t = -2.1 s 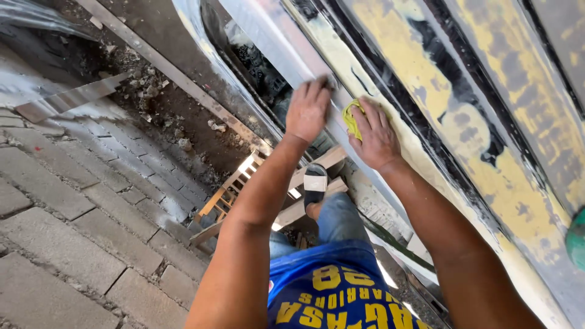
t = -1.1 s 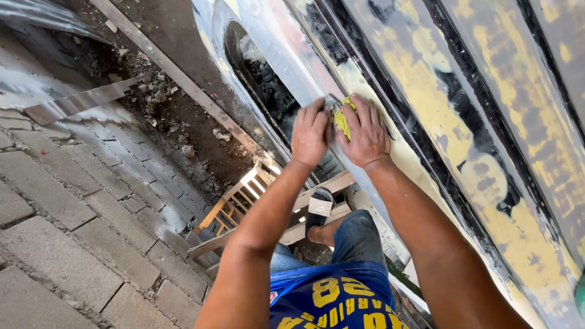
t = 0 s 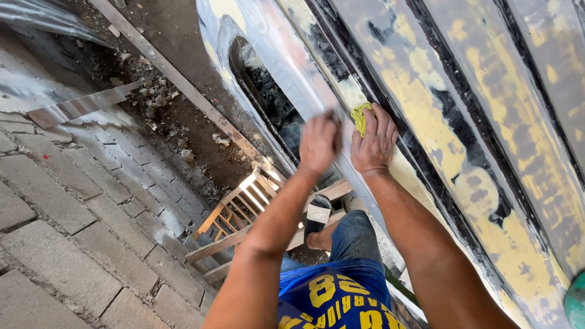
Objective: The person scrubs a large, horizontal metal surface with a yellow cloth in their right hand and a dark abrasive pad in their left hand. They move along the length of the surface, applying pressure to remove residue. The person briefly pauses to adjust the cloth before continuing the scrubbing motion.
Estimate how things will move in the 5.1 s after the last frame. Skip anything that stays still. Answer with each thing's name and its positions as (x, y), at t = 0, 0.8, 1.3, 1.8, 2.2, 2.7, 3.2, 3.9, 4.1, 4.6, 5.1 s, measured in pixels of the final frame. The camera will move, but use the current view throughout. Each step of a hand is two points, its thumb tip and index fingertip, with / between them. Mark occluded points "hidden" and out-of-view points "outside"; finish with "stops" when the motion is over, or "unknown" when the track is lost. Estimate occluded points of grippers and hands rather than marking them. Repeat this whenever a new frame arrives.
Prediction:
yellow and gray cloth: (361, 118) (360, 117) (363, 118) (364, 117) (363, 119) (375, 158) (425, 227) (439, 230) stops
dark abrasive sanding pad: (334, 114) (317, 83) (323, 81) (323, 77) (316, 54) (329, 78) (355, 126) (416, 223) (377, 179) (410, 218) (430, 238)
left hand: (337, 126)/(332, 120) (322, 98)/(318, 93) (325, 100)/(324, 93) (330, 94)/(328, 91) (319, 75)/(318, 68) (334, 102)/(333, 98) (359, 153)/(363, 153) (398, 228)/(405, 223) (375, 190)/(378, 188) (395, 222)/(401, 219) (414, 241)/(420, 241)
right hand: (355, 132)/(366, 108) (356, 132)/(365, 108) (357, 131)/(367, 109) (358, 131)/(370, 108) (359, 132)/(369, 110) (372, 178)/(382, 153) (415, 232)/(432, 219) (427, 240)/(448, 228) stops

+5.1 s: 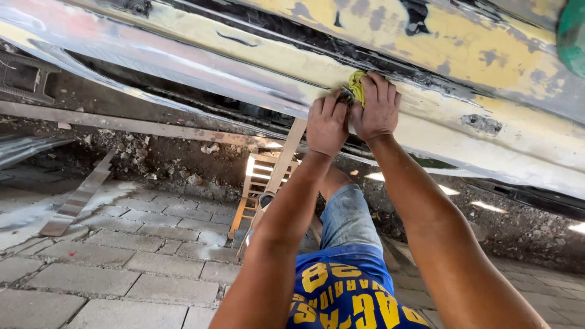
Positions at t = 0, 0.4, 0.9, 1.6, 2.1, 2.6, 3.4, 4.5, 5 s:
yellow and gray cloth: (357, 86) (355, 87) (432, 114) (432, 116) (403, 105) (400, 104) (386, 106) (323, 153) (315, 147)
dark abrasive sanding pad: (345, 96) (306, 85) (323, 90) (383, 112) (385, 105) (368, 91) (278, 89) (319, 111) (317, 111)
left hand: (335, 110)/(339, 106) (309, 100)/(309, 93) (323, 101)/(321, 95) (365, 125)/(370, 112) (366, 120)/(376, 104) (351, 104)/(354, 91) (289, 95)/(281, 87) (317, 130)/(320, 121) (295, 123)/(297, 115)
right hand: (354, 103)/(361, 75) (356, 102)/(363, 76) (422, 115)/(439, 104) (424, 118)/(440, 105) (397, 108)/(414, 96) (396, 110)/(413, 94) (383, 108)/(392, 93) (328, 112)/(328, 104) (325, 119)/(328, 100)

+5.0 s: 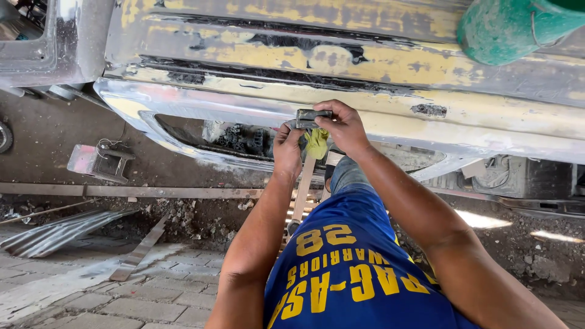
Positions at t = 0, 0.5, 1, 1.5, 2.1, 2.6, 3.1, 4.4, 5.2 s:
yellow and gray cloth: (316, 143) (315, 149) (314, 145) (310, 137) (301, 135) (287, 136) (291, 136) (302, 121) (250, 127)
dark abrasive sanding pad: (313, 118) (311, 121) (311, 120) (321, 116) (316, 120) (319, 107) (312, 124) (310, 80) (342, 78)
left hand: (302, 129)/(302, 124) (296, 124)/(300, 119) (314, 138)/(303, 111) (313, 131)/(304, 117) (293, 138)/(288, 132) (281, 141)/(274, 121) (291, 142)/(286, 120) (304, 153)/(281, 106) (197, 104)/(207, 113)
right hand: (318, 120)/(317, 109) (322, 124)/(323, 119) (317, 130)/(320, 121) (318, 125)/(322, 120) (311, 125)/(321, 116) (315, 116)/(316, 111) (302, 136)/(300, 117) (296, 88)/(297, 81) (332, 87)/(336, 78)

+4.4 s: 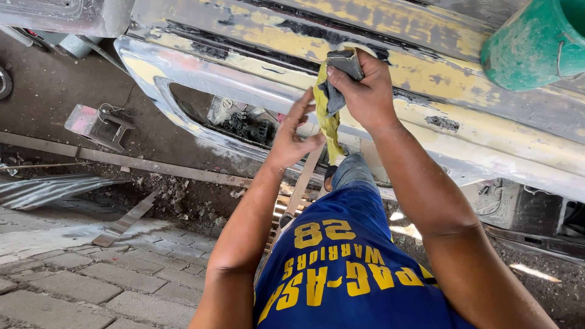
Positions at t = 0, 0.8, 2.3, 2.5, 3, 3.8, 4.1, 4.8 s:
yellow and gray cloth: (329, 105) (274, 104) (301, 91) (309, 96) (299, 118) (309, 122) (316, 129) (354, 103)
dark abrasive sanding pad: (345, 64) (375, 68) (340, 67) (344, 60) (340, 105) (329, 110) (353, 116) (399, 110)
left hand: (323, 138)/(308, 88) (226, 71)/(235, 82) (295, 99)/(287, 85) (315, 112)/(306, 94) (301, 111)/(305, 109) (323, 142)/(317, 123) (316, 130)/(315, 122) (374, 129)/(375, 107)
right hand: (330, 70)/(331, 64) (363, 76)/(368, 68) (322, 80)/(327, 72) (328, 69)/(330, 61) (325, 117)/(324, 85) (315, 121)/(321, 121) (343, 121)/(346, 122) (396, 121)/(405, 107)

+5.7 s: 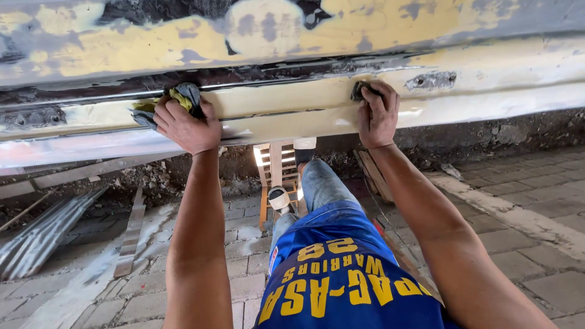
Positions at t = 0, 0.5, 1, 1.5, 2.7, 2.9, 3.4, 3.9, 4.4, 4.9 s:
yellow and gray cloth: (175, 102) (183, 94) (185, 91) (259, 84) (272, 86) (271, 82) (268, 82) (260, 85) (258, 87) (258, 91)
dark abrasive sanding pad: (363, 90) (278, 93) (274, 104) (319, 113) (463, 106) (336, 108) (316, 116) (309, 111) (316, 109) (317, 111)
left hand: (203, 96)/(178, 100) (210, 94)/(186, 94) (212, 93)/(186, 92) (300, 94)/(280, 83) (310, 95)/(290, 88) (309, 94)/(290, 86) (306, 95)/(287, 86) (304, 99)/(286, 90) (303, 100)/(284, 93) (301, 101)/(283, 94)
right hand: (365, 102)/(364, 90) (293, 102)/(289, 94) (292, 113)/(286, 105) (334, 128)/(335, 117) (446, 108)/(452, 103) (360, 128)/(359, 117) (333, 124)/(326, 115) (331, 122)/(323, 109) (336, 121)/(335, 112) (339, 121)/(334, 112)

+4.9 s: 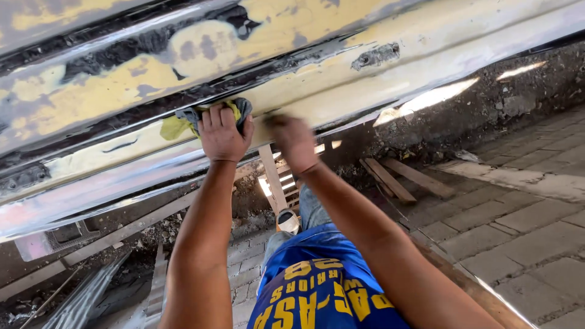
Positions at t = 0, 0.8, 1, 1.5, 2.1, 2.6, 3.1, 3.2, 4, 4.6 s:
yellow and gray cloth: (206, 117) (207, 116) (212, 113) (303, 89) (322, 92) (188, 129) (234, 113) stops
dark abrasive sanding pad: (272, 122) (396, 81) (308, 100) (396, 72) (391, 75) (340, 85) (396, 84) (298, 109) (399, 82) (371, 96)
left hand: (249, 116)/(230, 114) (249, 117)/(229, 111) (261, 109)/(245, 101) (319, 108)/(322, 92) (349, 123)/(354, 110) (222, 135)/(208, 130) (260, 112)/(248, 107) stops
right hand: (296, 125)/(289, 119) (383, 89)/(385, 78) (323, 110)/(326, 94) (392, 75)/(397, 69) (388, 77)/(394, 71) (342, 100)/(338, 85) (391, 87)/(391, 84) (313, 116)/(309, 114) (385, 88)/(382, 76) (364, 109)/(363, 99)

